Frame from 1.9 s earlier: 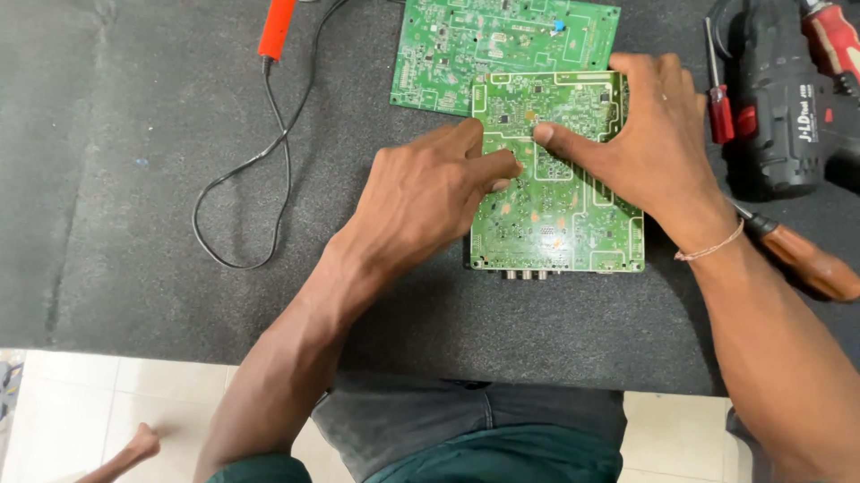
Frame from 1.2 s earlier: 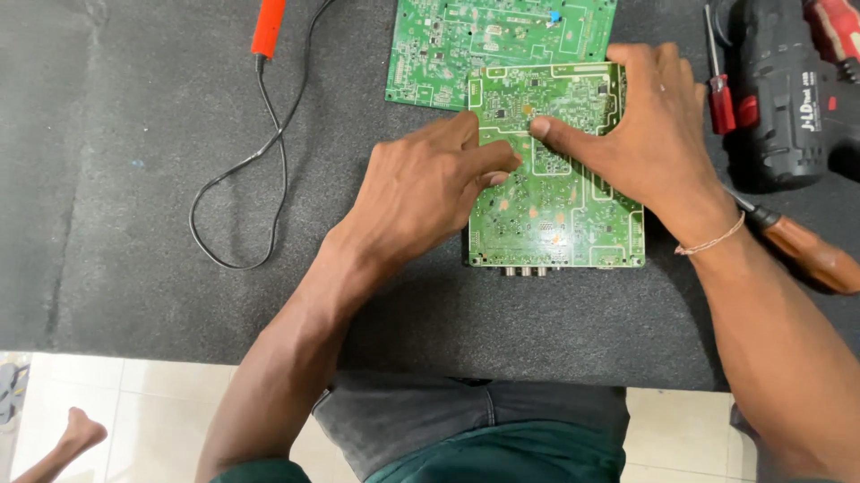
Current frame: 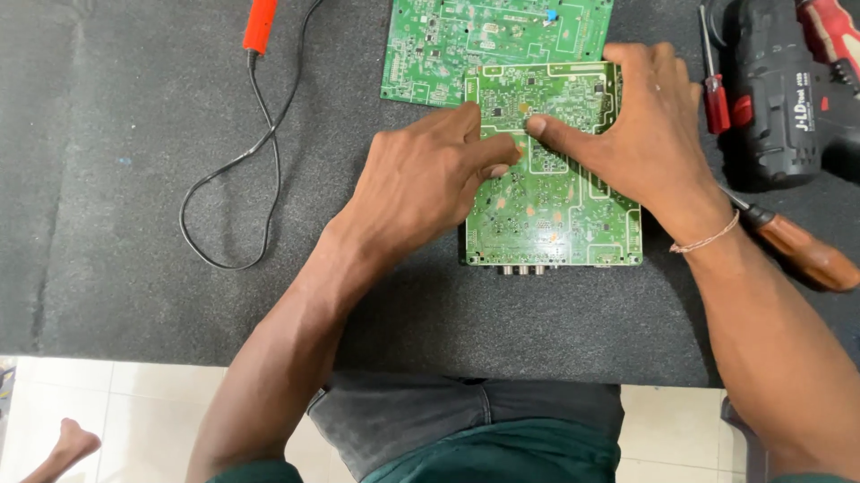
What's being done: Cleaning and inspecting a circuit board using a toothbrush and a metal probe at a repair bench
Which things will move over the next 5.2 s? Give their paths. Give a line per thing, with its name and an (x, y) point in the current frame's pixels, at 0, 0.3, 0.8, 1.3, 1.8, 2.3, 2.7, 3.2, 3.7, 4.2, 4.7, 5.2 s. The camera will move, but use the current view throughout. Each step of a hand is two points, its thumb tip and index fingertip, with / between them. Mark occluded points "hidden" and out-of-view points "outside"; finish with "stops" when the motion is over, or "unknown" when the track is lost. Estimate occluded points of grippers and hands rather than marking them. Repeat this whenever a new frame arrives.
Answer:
left hand: (492, 169)/(503, 164) (496, 164)/(505, 156) (495, 151)/(487, 132) (475, 167)/(494, 161) (482, 167)/(500, 160) (478, 164)/(504, 156) (484, 164)/(506, 154) (483, 164)/(509, 151) (484, 165)/(506, 151) stops

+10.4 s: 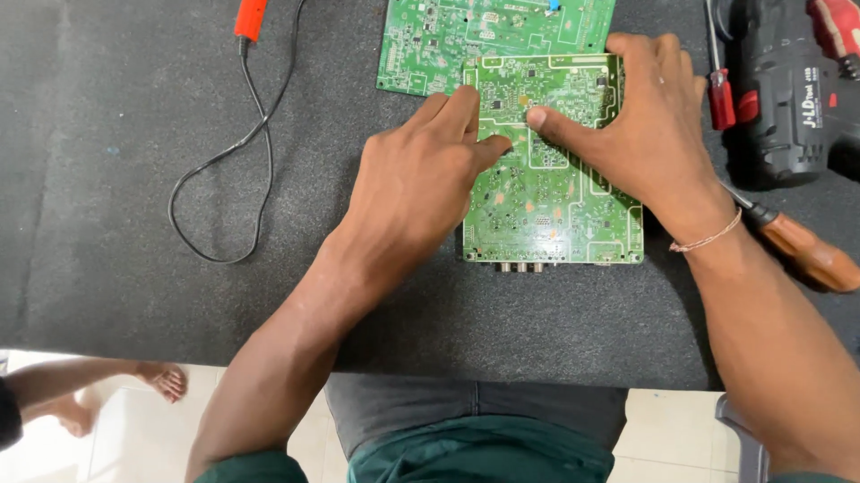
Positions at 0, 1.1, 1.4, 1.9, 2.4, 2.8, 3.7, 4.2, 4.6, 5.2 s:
left hand: (485, 160)/(502, 144) (483, 165)/(507, 141) (480, 163)/(506, 138) (484, 169)/(506, 140) (475, 165)/(500, 142) (486, 170)/(503, 144) (486, 167)/(506, 144) (480, 165)/(497, 146) (451, 86)/(465, 56) (445, 75)/(451, 54)
right hand: (535, 119)/(612, 46) (535, 120)/(612, 49) (537, 117)/(614, 46) (538, 119)/(612, 47) (537, 118)/(610, 48) (536, 118)/(609, 48) (537, 117)/(613, 47) (534, 119)/(612, 44) (560, 101)/(629, 22) (696, 263)/(739, 241)

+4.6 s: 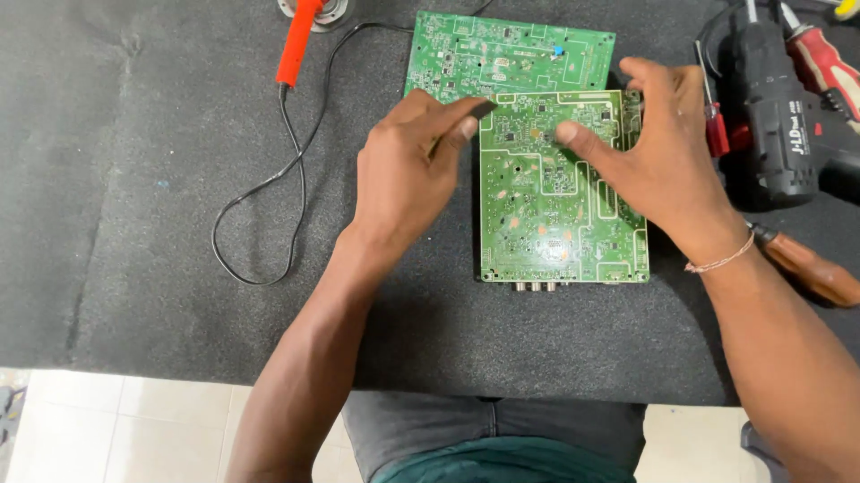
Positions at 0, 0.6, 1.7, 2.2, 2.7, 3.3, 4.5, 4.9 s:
green and white toothbrush: hidden (708, 248) (608, 210) (605, 220) (727, 261) stops
flat metal probe tool: (464, 122) (454, 110) (453, 123) (454, 124) (449, 113) (497, 141) (594, 198) (576, 223)
left hand: (467, 126)/(478, 100) (460, 116)/(465, 97) (461, 132)/(465, 98) (459, 134)/(464, 97) (455, 123)/(464, 89) (494, 152)/(500, 143) (472, 127)/(451, 127) (509, 158)/(469, 128)
right hand: (565, 136)/(624, 66) (702, 280)/(740, 258) (681, 229)/(639, 201) (674, 240)/(634, 213) (756, 280)/(761, 249) (497, 215)/(540, 147) (610, 216)/(602, 199) (596, 225)/(552, 203)

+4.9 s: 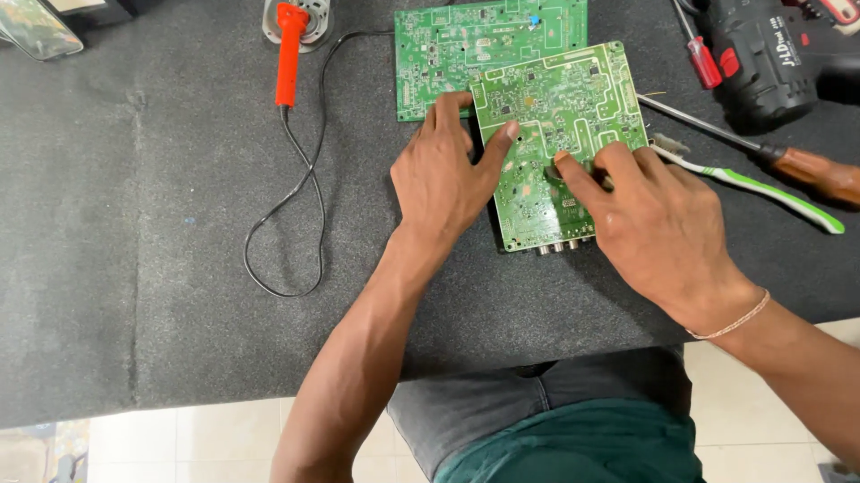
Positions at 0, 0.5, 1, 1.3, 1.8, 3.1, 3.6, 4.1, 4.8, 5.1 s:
right hand: (612, 172)/(564, 160) (601, 187)/(561, 169) (610, 178)/(554, 172) (595, 170)/(562, 181) (566, 166)/(563, 187) (557, 165)/(592, 208) (556, 168)/(592, 212) (555, 167)/(593, 212) (570, 168)/(572, 197) (584, 168)/(558, 183)

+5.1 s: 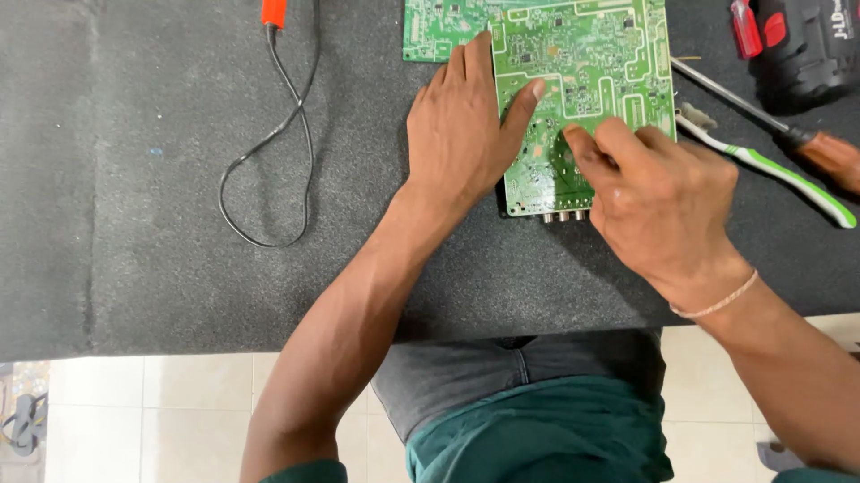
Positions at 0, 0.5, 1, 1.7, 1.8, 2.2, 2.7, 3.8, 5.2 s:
right hand: (607, 130)/(576, 145) (578, 127)/(595, 168) (615, 138)/(585, 156) (610, 135)/(573, 148) (625, 138)/(575, 149) (583, 123)/(593, 165) (605, 130)/(594, 166) (590, 125)/(601, 171) (598, 130)/(590, 163)

